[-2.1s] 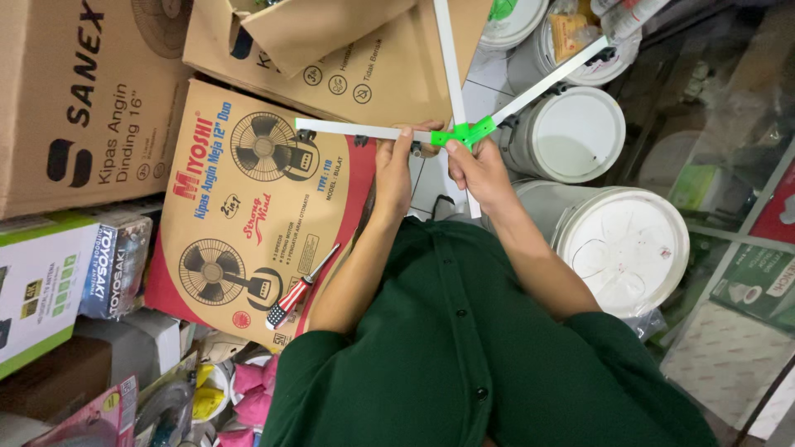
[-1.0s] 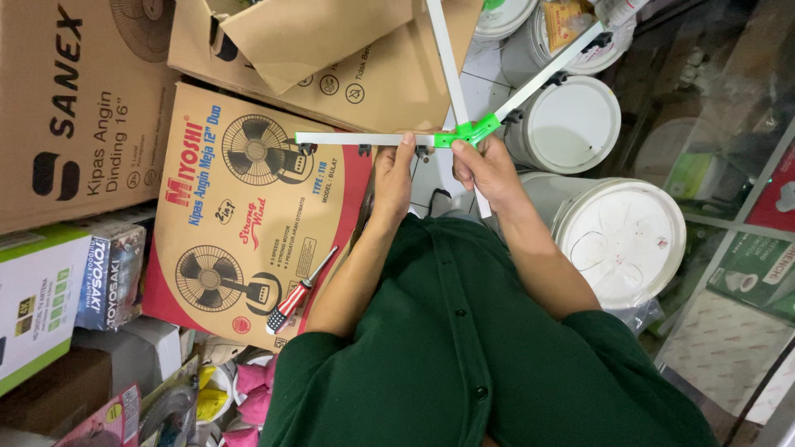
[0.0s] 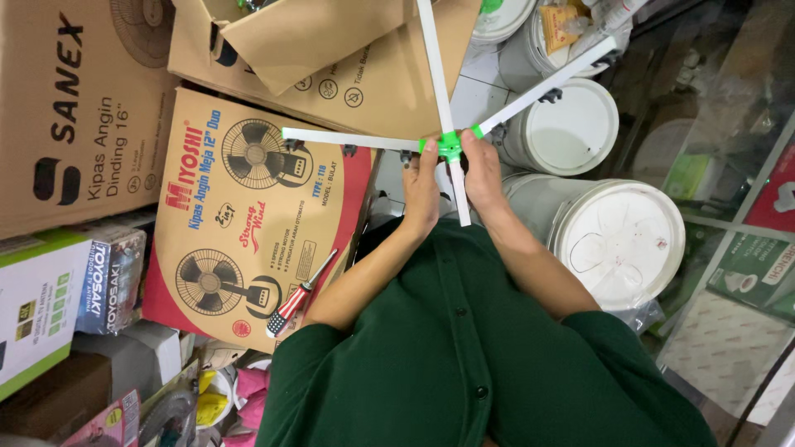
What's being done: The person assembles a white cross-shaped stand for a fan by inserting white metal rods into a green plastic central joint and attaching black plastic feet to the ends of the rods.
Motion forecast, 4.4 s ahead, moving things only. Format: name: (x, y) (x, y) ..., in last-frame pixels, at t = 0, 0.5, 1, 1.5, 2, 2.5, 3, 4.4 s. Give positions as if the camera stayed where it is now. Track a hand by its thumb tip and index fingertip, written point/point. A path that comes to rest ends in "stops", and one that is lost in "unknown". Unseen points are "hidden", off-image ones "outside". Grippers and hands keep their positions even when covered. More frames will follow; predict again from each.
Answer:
long white rod with green joint: (450, 142) (450, 140) (450, 141) (447, 139) (438, 138) (441, 138) (431, 137) (411, 143)
white rod with black clips and metal tube: (352, 139) (349, 135) (347, 137) (344, 133) (337, 135) (339, 132) (327, 132) (311, 138)
white rod with black clips: (547, 86) (540, 83) (546, 82) (538, 82) (531, 80) (531, 82) (521, 83) (509, 139)
left hand: (429, 142)/(444, 132) (430, 136)/(456, 124) (431, 138)/(457, 127) (444, 132)/(461, 128) (436, 131)/(454, 126) (429, 133)/(456, 125) (424, 131)/(446, 124) (411, 129)/(430, 128)
right hand: (469, 133)/(443, 143) (486, 135)/(452, 150) (475, 133)/(455, 144) (482, 138)/(454, 143) (508, 106)/(476, 98) (505, 103)/(478, 110) (505, 142)/(517, 129) (509, 119)/(527, 89)

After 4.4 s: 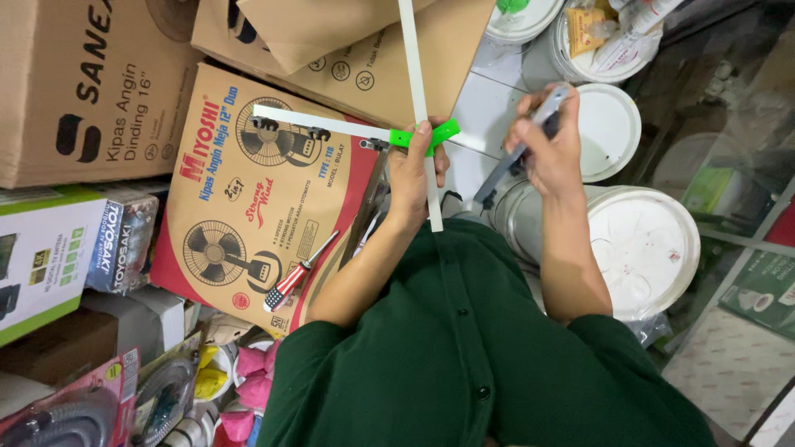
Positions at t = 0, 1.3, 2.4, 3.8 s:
white rod with black clips: (524, 140) (532, 116) (538, 122) (478, 127)
right hand: (526, 120)/(547, 91) (473, 134)/(462, 117) (473, 141)/(463, 123) (460, 133)/(457, 119)

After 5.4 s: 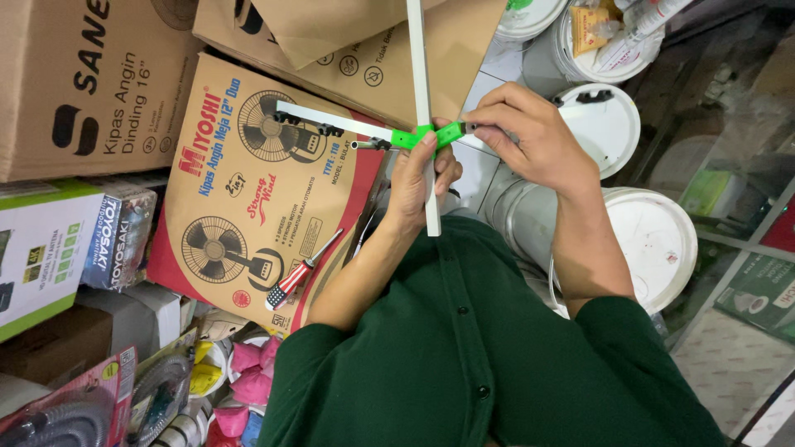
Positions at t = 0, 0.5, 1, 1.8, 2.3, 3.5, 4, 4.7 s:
white rod with black clips: (537, 117) (553, 109) (548, 114) (548, 119) (556, 116) (559, 109) (558, 100) (564, 88)
left hand: (428, 133)/(445, 126) (439, 138)/(454, 131) (439, 139)/(453, 134) (439, 139)/(455, 134) (445, 139)/(462, 130) (450, 138)/(466, 147) (449, 137)/(461, 156) (448, 135)/(462, 149)
right hand: (477, 134)/(469, 118) (478, 143)/(473, 126) (475, 144)/(476, 130) (476, 145)/(477, 131) (491, 133)/(481, 120) (486, 133)/(474, 116) (482, 129)/(471, 109) (482, 115)/(480, 100)

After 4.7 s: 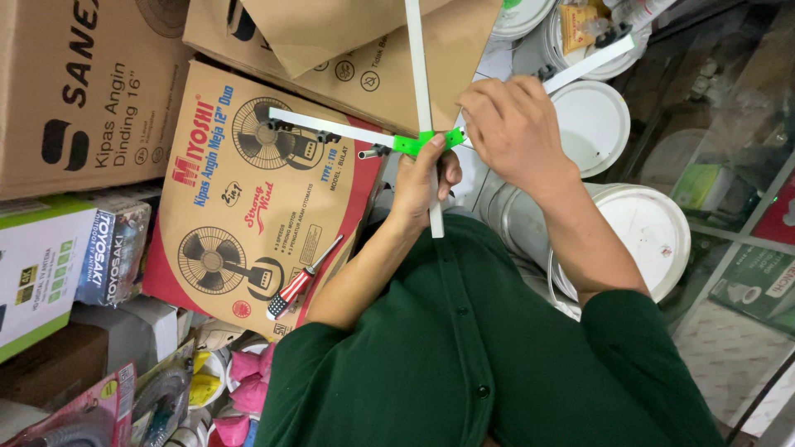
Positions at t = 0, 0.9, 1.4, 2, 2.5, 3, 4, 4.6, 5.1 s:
white rod with black clips: (549, 84) (541, 89) (551, 81) (548, 86) (549, 85) (542, 99) (543, 103) stops
left hand: (437, 136)/(452, 149) (449, 135)/(466, 124) (448, 132)/(476, 122) (432, 124)/(458, 130) (452, 137)/(460, 130) (449, 144)/(449, 144) (445, 154)/(446, 147) stops
right hand: (470, 114)/(467, 100) (465, 118)/(460, 106) (557, 89)/(552, 67) (518, 92)/(529, 64) (521, 111)/(510, 95) (474, 138)/(468, 145) (492, 132)/(482, 132) (499, 130)/(485, 133) (498, 129)/(488, 135)

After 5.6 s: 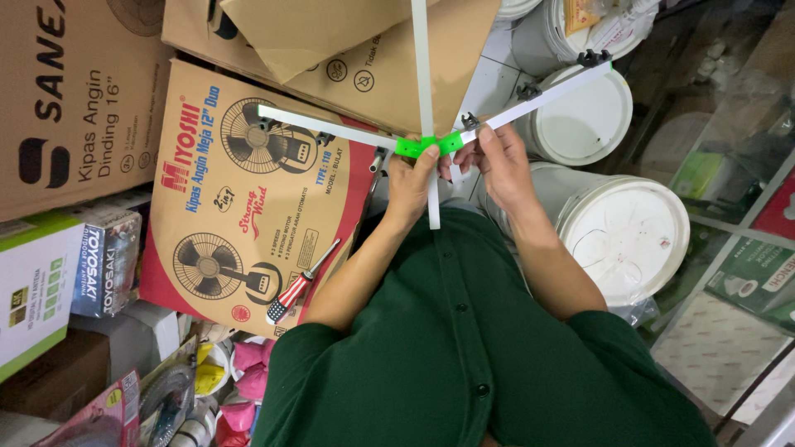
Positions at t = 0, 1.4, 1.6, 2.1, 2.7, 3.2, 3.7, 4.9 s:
long white rod with green joint: (429, 145) (457, 132) (458, 133) (466, 130) (467, 129) (465, 131) (459, 133) (446, 132)
white rod with black clips and metal tube: (328, 128) (354, 143) (353, 144) (315, 143) (370, 180) (366, 198) (369, 207) (323, 191)
white rod with black clips: (537, 101) (547, 67) (543, 67) (550, 62) (543, 65) (538, 68) (530, 70) (520, 81)
left hand: (434, 147)/(438, 148) (418, 160)/(411, 133) (412, 159)/(412, 136) (382, 155)/(372, 133) (368, 168)/(362, 145) (360, 184)/(357, 180) (341, 202)/(386, 166) (329, 178)/(349, 163)
right hand: (485, 134)/(470, 131) (463, 135)/(449, 134) (466, 136)/(450, 136) (474, 130)/(459, 133) (477, 129)/(457, 131) (476, 129)/(455, 133) (473, 132)/(452, 132) (454, 139)/(437, 139)

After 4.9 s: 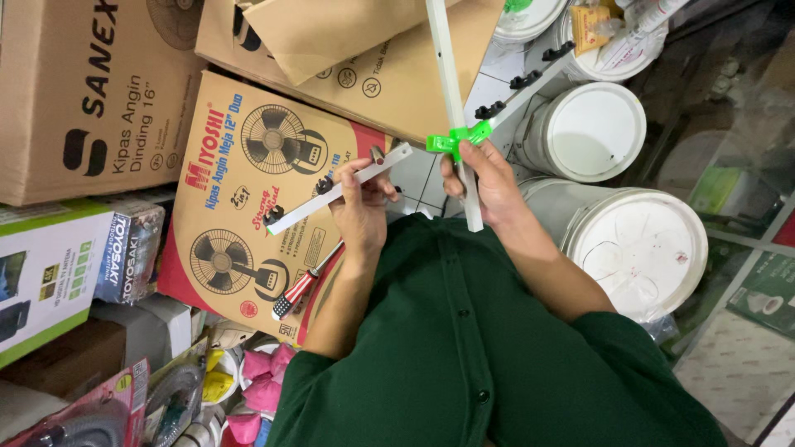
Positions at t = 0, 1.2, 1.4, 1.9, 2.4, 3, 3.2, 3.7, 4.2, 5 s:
white rod with black clips and metal tube: (339, 189) (360, 162) (361, 163) (357, 163) (364, 170) (360, 159) (360, 161) (360, 150) (362, 143) (370, 144)
white rod with black clips: (532, 89) (547, 79) (554, 78) (547, 80) (542, 84) (551, 80) (547, 80) (535, 82) (512, 85) (480, 88)
left hand: (345, 176)/(364, 163) (378, 148)/(395, 146) (379, 147)/(395, 148) (380, 149)/(394, 147) (383, 158)/(396, 151) (382, 144)/(396, 146) (382, 146)/(397, 147) (382, 135)/(398, 139) (400, 128)/(406, 135) (418, 131)/(419, 136)
right hand: (466, 143)/(450, 144) (473, 140)/(463, 143) (472, 141)/(463, 146) (474, 141)/(461, 151) (477, 141)/(460, 149) (477, 141)/(461, 151) (478, 139)/(461, 149) (482, 139)/(461, 137) (481, 137)/(460, 146) (459, 153)/(454, 123)

